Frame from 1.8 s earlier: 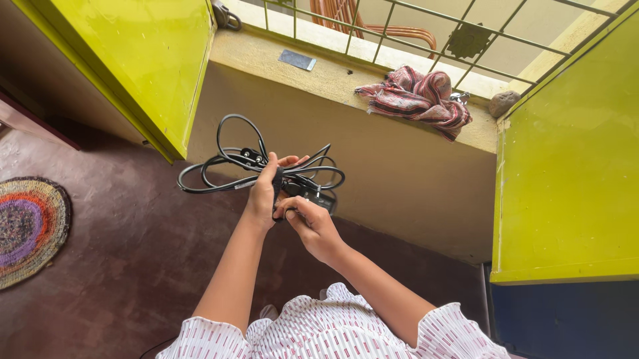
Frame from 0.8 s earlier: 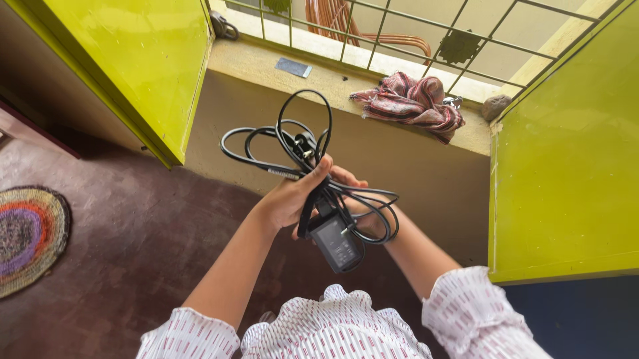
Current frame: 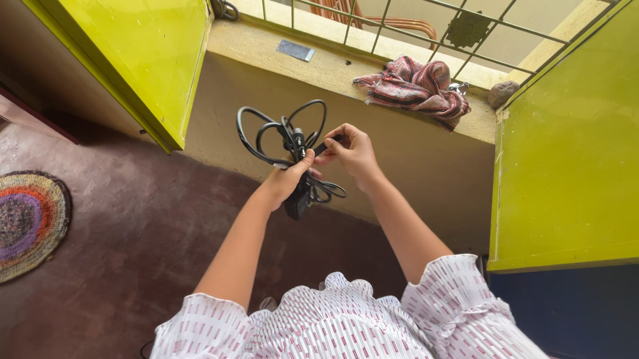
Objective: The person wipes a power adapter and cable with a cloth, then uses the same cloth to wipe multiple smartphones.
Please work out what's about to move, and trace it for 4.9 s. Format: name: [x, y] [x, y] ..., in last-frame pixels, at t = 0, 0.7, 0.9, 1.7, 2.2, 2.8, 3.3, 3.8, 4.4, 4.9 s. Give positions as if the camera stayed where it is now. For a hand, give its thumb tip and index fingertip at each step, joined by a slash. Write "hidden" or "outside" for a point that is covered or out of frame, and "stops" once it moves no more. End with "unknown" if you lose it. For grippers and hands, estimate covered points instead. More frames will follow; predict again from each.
black power adapter with bundled cable: [300, 170] [301, 180] [301, 161] [311, 171] [319, 172] [314, 165] [311, 170] [319, 174] [321, 174] [319, 166]
left hand: [312, 149]/[318, 159] [309, 154]/[313, 170] [300, 141]/[310, 162] [305, 143]/[327, 157] [305, 139]/[319, 152] [319, 145]/[335, 143] [322, 155]/[333, 143] [311, 151]/[320, 169] [313, 144]/[326, 159] [316, 132]/[320, 155]
right hand: [328, 140]/[330, 141] [337, 143]/[339, 144] [331, 149]/[333, 149] [335, 152]/[332, 150] [327, 184]/[314, 181] [317, 171]/[294, 181] [318, 160]/[317, 152] [328, 156]/[330, 157] [328, 160]/[325, 159] [372, 129]/[369, 129]

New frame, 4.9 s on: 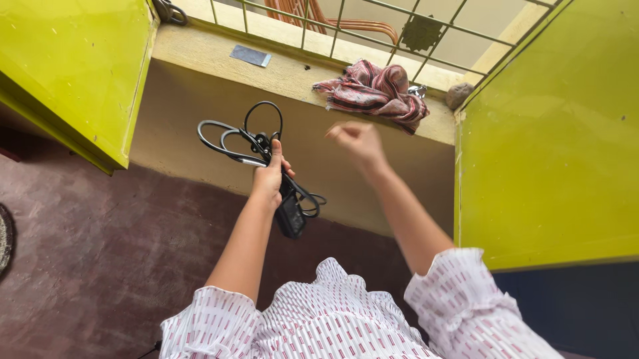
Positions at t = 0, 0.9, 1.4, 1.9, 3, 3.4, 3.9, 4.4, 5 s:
black power adapter with bundled cable: [280, 177] [236, 262] outside outside outside outside outside hidden hidden
pink striped cloth: [374, 93] [335, 133] outside outside outside outside outside outside hidden
left hand: [274, 142]/[281, 166] [229, 226]/[225, 233] outside outside outside outside outside unknown
right hand: [331, 138]/[328, 138] [303, 159]/[295, 156] outside outside outside outside outside unknown

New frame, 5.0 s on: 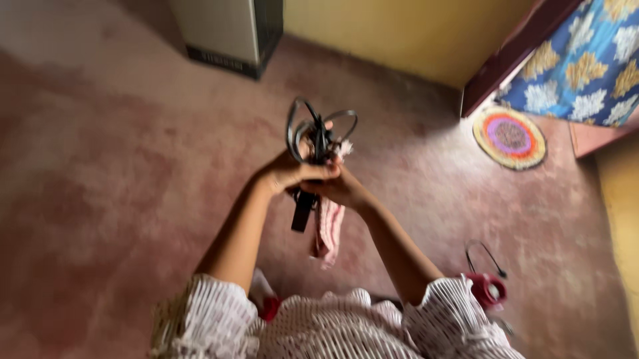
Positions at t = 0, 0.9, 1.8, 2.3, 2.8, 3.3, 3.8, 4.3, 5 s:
black power adapter with bundled cable: [315, 160] outside outside outside outside outside outside stops
pink striped cloth: [329, 214] outside outside outside outside outside outside outside outside
left hand: [336, 170]/[332, 127] outside outside outside outside outside outside outside outside
right hand: [304, 184]/[303, 168] [231, 1]/outside outside outside outside outside outside outside outside

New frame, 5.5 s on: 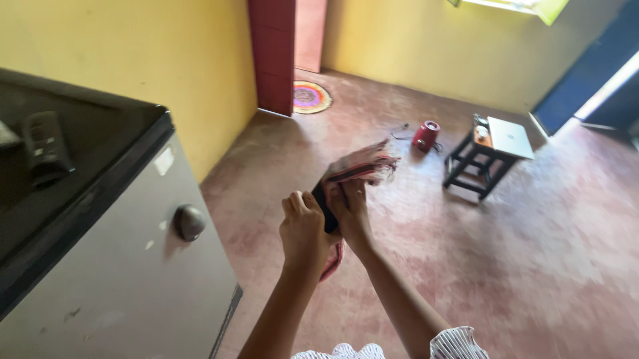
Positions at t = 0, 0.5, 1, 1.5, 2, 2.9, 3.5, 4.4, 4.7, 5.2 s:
pink striped cloth: [351, 175] [428, 192] [457, 213] [455, 237] [509, 225] [560, 58] [588, 21] [559, 38] [584, 18] [584, 18]
pale blue-white smartphone: [326, 204] [374, 208] [390, 216] [386, 205] [429, 216] [480, 145] [501, 115] [525, 74] [527, 73] [529, 82]
black phone case: [326, 204] [373, 210] [389, 218] [386, 206] [428, 218] [478, 148] [500, 119] [525, 75] [526, 74] [528, 83]
left hand: [338, 233]/[309, 201] [392, 236]/[351, 209] [415, 235]/[359, 213] [412, 216]/[365, 203] [432, 182]/[427, 197] [482, 124]/[500, 132] [516, 76]/[528, 85] [524, 49]/[543, 56] [527, 48]/[548, 55] [543, 50]/[554, 66]
right hand: [338, 193]/[337, 184] [398, 213]/[384, 208] [429, 226]/[408, 217] [418, 219]/[399, 216] [449, 235]/[443, 231] [496, 132]/[498, 131] [522, 85]/[523, 82] [552, 81]/[553, 84] [550, 67]/[554, 73] [546, 68]/[547, 70]

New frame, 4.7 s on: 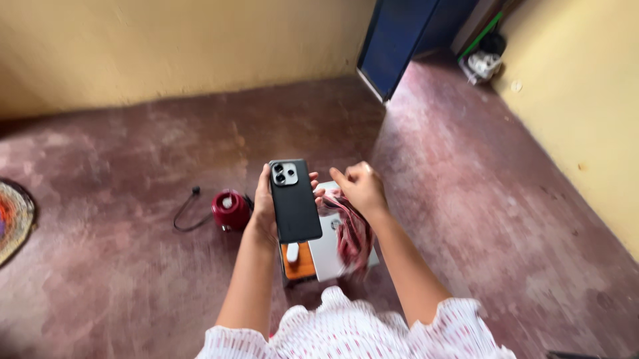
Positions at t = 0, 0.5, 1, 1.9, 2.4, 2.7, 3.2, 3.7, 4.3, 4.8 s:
pale blue-white smartphone: [296, 200] [309, 222] [306, 220] [299, 221] [302, 215] [303, 215] [309, 230] [322, 248] [323, 260] [320, 255]
black phone case: [296, 202] [308, 224] [305, 224] [298, 224] [301, 218] [302, 218] [308, 232] [321, 250] [322, 263] [318, 258]
left hand: [265, 164]/[314, 174] [297, 174]/[336, 203] [296, 172]/[331, 201] [293, 173]/[322, 207] [297, 166]/[325, 200] [298, 165]/[332, 201] [305, 181]/[338, 214] [316, 193]/[343, 217] [319, 207]/[349, 234] [318, 204]/[348, 234]
right hand: [333, 174]/[344, 179] [324, 191]/[328, 188] [323, 190]/[328, 188] [319, 190]/[324, 189] [318, 185]/[327, 181] [317, 185]/[312, 171] [322, 197]/[319, 183] [319, 209]/[319, 199] [324, 221]/[324, 214] [321, 219]/[320, 211]

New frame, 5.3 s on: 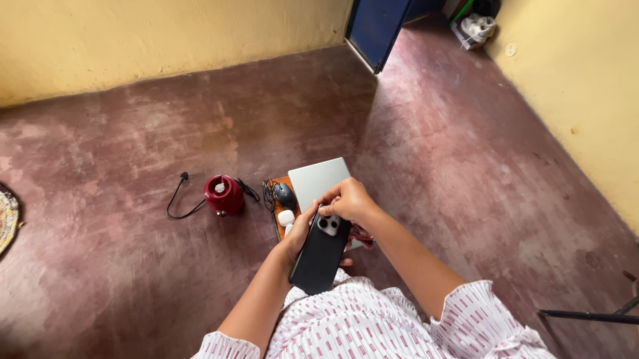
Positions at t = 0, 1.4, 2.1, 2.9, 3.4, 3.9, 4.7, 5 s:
pink striped cloth: [359, 236] [359, 236] [359, 236] [347, 225] [332, 163] [359, 183] [419, 175] [452, 155]
pale blue-white smartphone: [321, 249] [279, 198] [287, 208] [283, 218] [317, 218] [314, 202] [329, 188] [355, 185]
black phone case: [319, 251] [321, 213] [357, 235] [321, 216] hidden hidden hidden hidden
left hand: [316, 199]/[347, 223] [241, 170]/[285, 169] [246, 195]/[287, 182] [240, 201]/[286, 191] [287, 181]/[327, 188] [283, 166]/[333, 178] [294, 149]/[338, 151] [326, 139]/[363, 149]
right hand: [322, 213]/[321, 201] [339, 201]/[338, 187] [357, 229]/[369, 224] [353, 221]/[356, 210] [369, 200]/[361, 181] [396, 182]/[395, 190] [359, 192]/[349, 208] [375, 158]/[366, 148]

